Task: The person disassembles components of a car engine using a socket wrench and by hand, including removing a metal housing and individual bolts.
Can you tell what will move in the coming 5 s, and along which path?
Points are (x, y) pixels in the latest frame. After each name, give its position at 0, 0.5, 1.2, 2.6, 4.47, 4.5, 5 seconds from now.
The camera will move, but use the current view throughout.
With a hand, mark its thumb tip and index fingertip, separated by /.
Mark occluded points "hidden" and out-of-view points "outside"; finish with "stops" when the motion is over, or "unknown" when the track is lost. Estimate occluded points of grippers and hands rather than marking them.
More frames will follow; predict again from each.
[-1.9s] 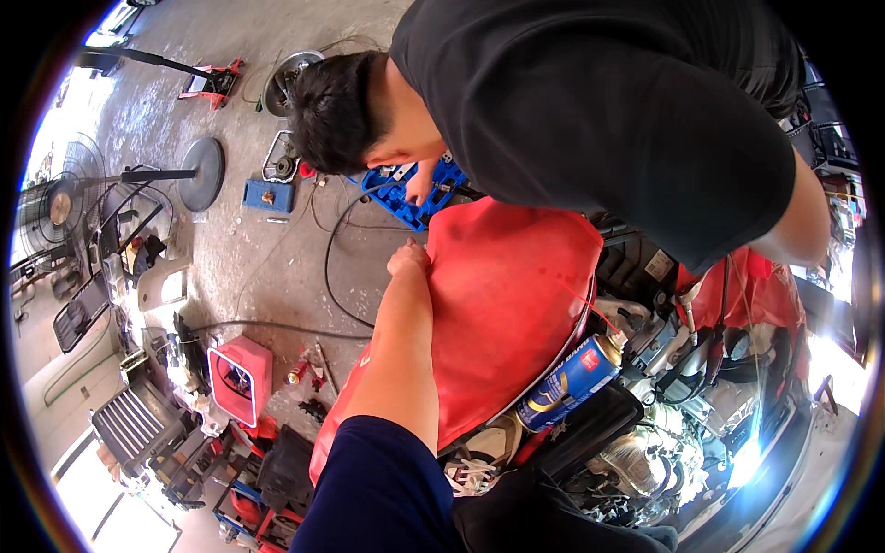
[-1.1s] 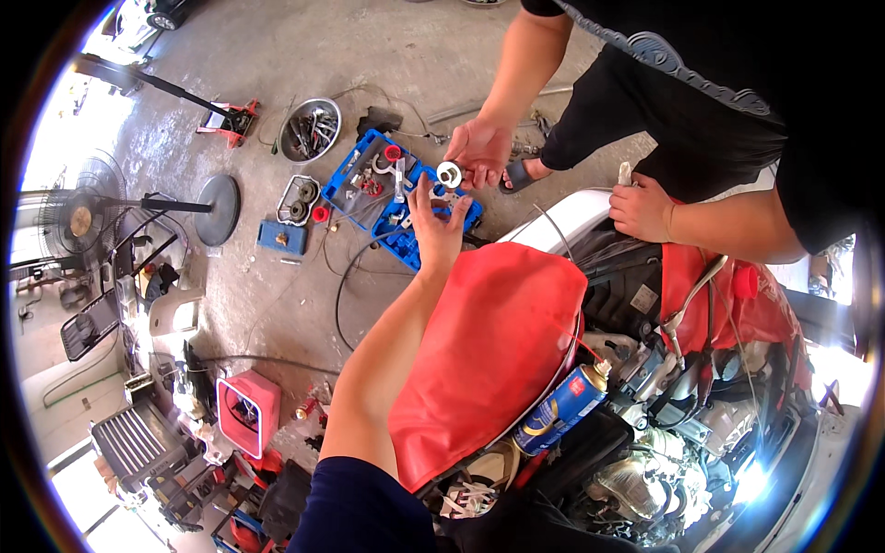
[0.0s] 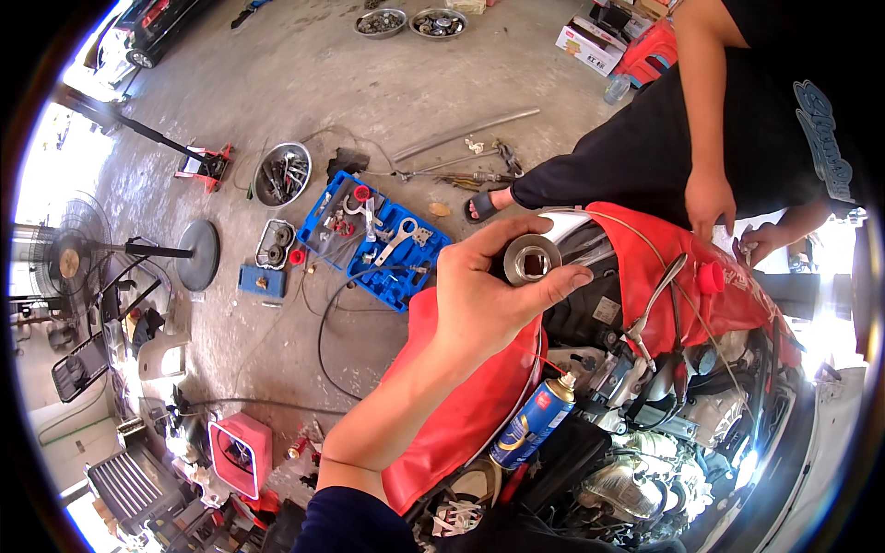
large steel socket: (531, 260) (525, 265) (666, 396) (644, 542) (632, 541) stops
left hand: (576, 275)/(544, 228) (576, 283)/(539, 232) (692, 349)/(679, 390) (667, 533)/(669, 527) stops
right hand: (695, 204)/(689, 169) (753, 389)/(760, 368) (719, 523)/(728, 511) (654, 551)/(654, 541) (649, 544)/(643, 539) (649, 544)/(643, 539) (639, 550)/(638, 542)

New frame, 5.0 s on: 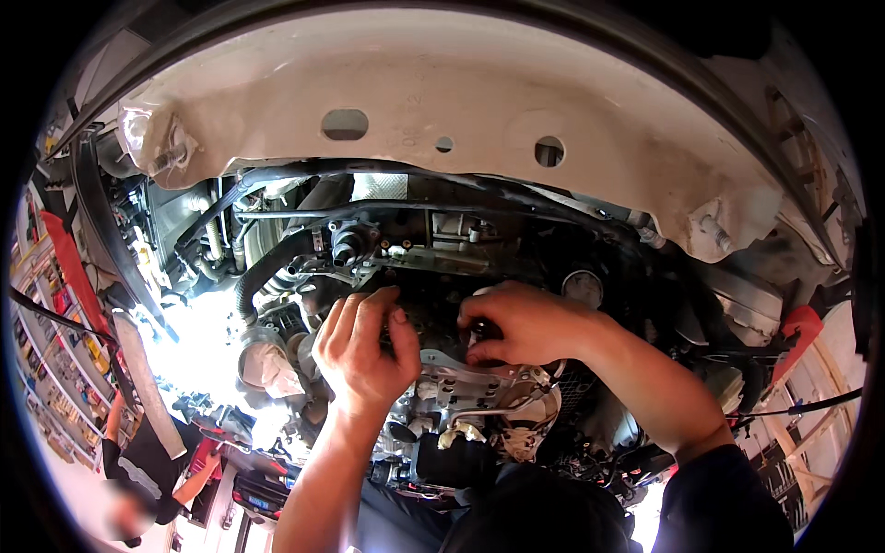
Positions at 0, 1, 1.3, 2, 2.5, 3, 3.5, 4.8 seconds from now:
ratchet wrench with black grip: hidden (119, 443) (119, 443) (119, 443) (193, 414) (576, 245) (500, 265) (499, 264)
left hand: (391, 311)/(390, 293) (493, 296)/(479, 274) (519, 259)/(502, 229) (465, 217)/(452, 189) (490, 252)/(483, 225) (495, 283)/(480, 263) (464, 299)/(457, 284) (464, 302)/(451, 284)
right hand: (472, 359)/(469, 328) (496, 314)/(485, 301) (540, 281)/(523, 267) (130, 481)/(104, 500) (150, 521)/(145, 526) (554, 314)/(562, 260) (521, 302)/(508, 290) (519, 305)/(503, 286)

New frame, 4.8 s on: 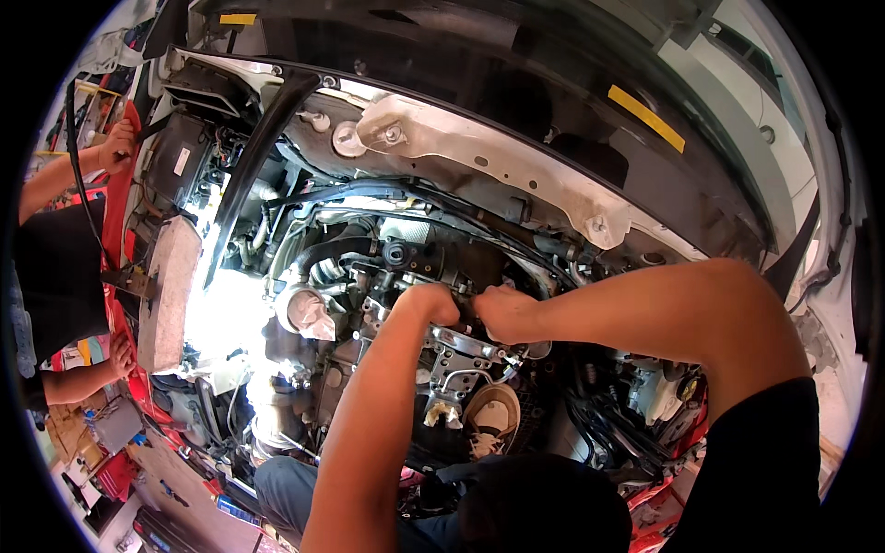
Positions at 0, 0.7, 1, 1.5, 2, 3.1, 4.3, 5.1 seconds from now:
ratchet wrench with black grip: (477, 312) (482, 327) (494, 325) (492, 324) (526, 336) (510, 345) (515, 374) (518, 361)
left hand: (452, 326)/(441, 318) (474, 338)/(464, 322) (489, 326)/(463, 320) (486, 321)/(475, 314) (481, 319)/(475, 314) (461, 343)/(465, 315) (431, 334)/(422, 306) (472, 394)/(423, 361)
right hand: (494, 326)/(483, 315) (491, 339)/(483, 329) (487, 338)/(487, 322) (494, 329)/(498, 317) (535, 344)/(555, 341) (533, 345)/(556, 352) (532, 365)/(547, 358) (533, 359)/(551, 354)

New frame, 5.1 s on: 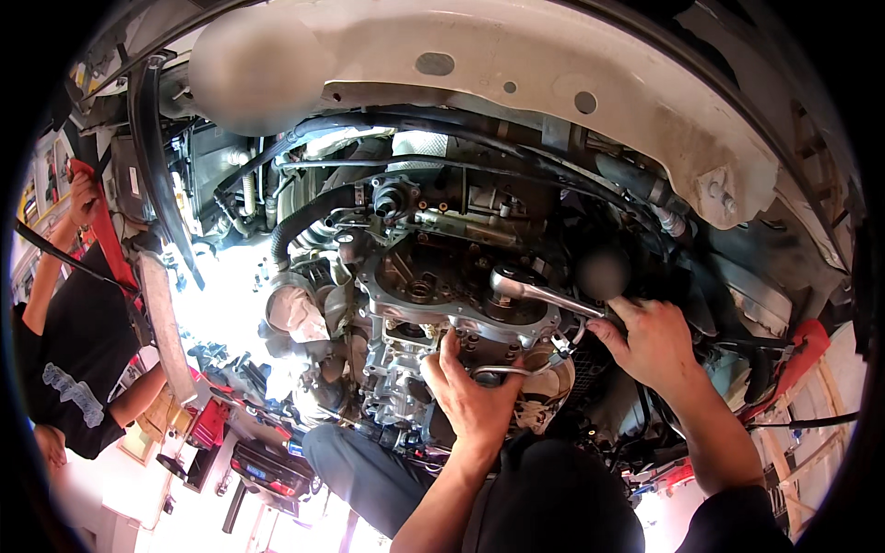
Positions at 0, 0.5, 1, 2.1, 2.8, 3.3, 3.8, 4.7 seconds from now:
large steel socket: (502, 297) (502, 297) hidden hidden (508, 282) (510, 280) (506, 290) hidden
ratchet wrench with black grip: (575, 306) (570, 306) (576, 309) (585, 282) (583, 293) (588, 303) (581, 302) (521, 365)
left hand: (513, 362)/(447, 331) (448, 343)/(427, 307) (521, 297)/(527, 284) (516, 272)/(526, 230) (516, 275)/(522, 247) (529, 251)/(524, 249) (512, 301)/(515, 254) (493, 318)/(517, 276)
right hand: (590, 326)/(615, 313) (589, 318)/(594, 308) (591, 323)/(598, 319) (606, 298)/(613, 298) (600, 303)/(598, 305) (596, 307)/(586, 326) (597, 313)/(595, 314) (532, 416)/(514, 353)

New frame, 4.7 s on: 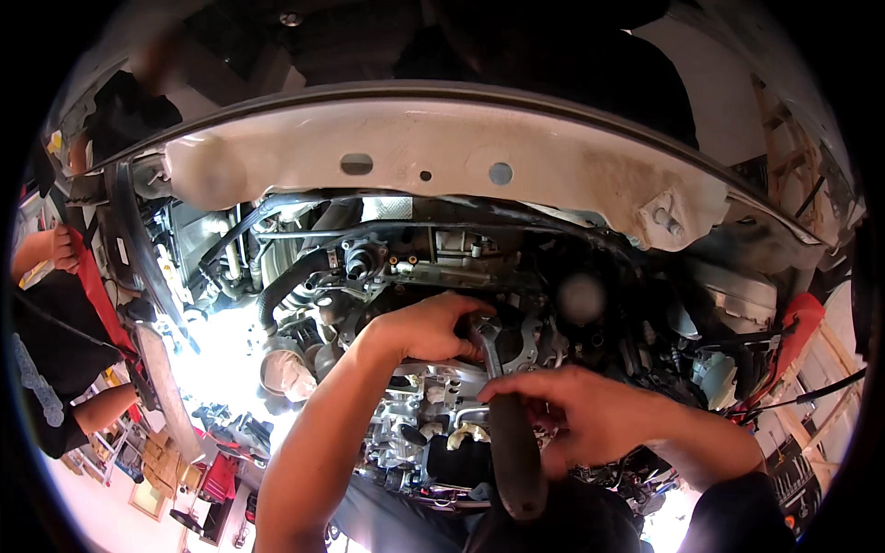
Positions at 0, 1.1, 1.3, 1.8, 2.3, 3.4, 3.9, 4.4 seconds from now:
ratchet wrench with black grip: (503, 401) (599, 372) (578, 344) (570, 311) (538, 308) (524, 323) (511, 323) (539, 382)
left hand: (474, 358)/(494, 315) (476, 353)/(490, 328) (474, 353)/(487, 331) (483, 358)/(473, 329) (476, 359)/(476, 326) (479, 360)/(472, 324) (476, 352)/(471, 326) (469, 333)/(472, 313)
right hand: (509, 452)/(491, 393) (562, 339)/(544, 279) (560, 346)/(549, 278) (570, 325)/(556, 275) (541, 317)/(531, 290) (536, 330)/(525, 314) (520, 326)/(492, 297) (496, 342)/(504, 338)

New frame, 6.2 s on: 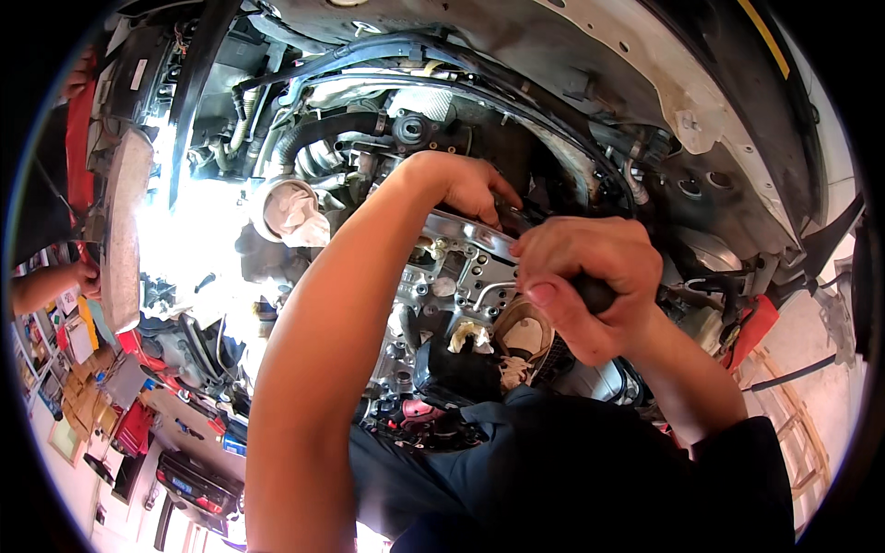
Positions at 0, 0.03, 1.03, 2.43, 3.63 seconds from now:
ratchet wrench with black grip: (556, 256) (557, 254) (565, 248) (533, 284) (549, 251)
left hand: (488, 232)/(507, 208) (489, 230)/(509, 208) (495, 217)/(508, 194) (491, 290)/(463, 269) (519, 216)/(490, 224)
right hand: (540, 281)/(549, 290) (541, 280)/(552, 289) (610, 289)/(602, 295) (502, 256)/(539, 287) (589, 305)/(595, 315)

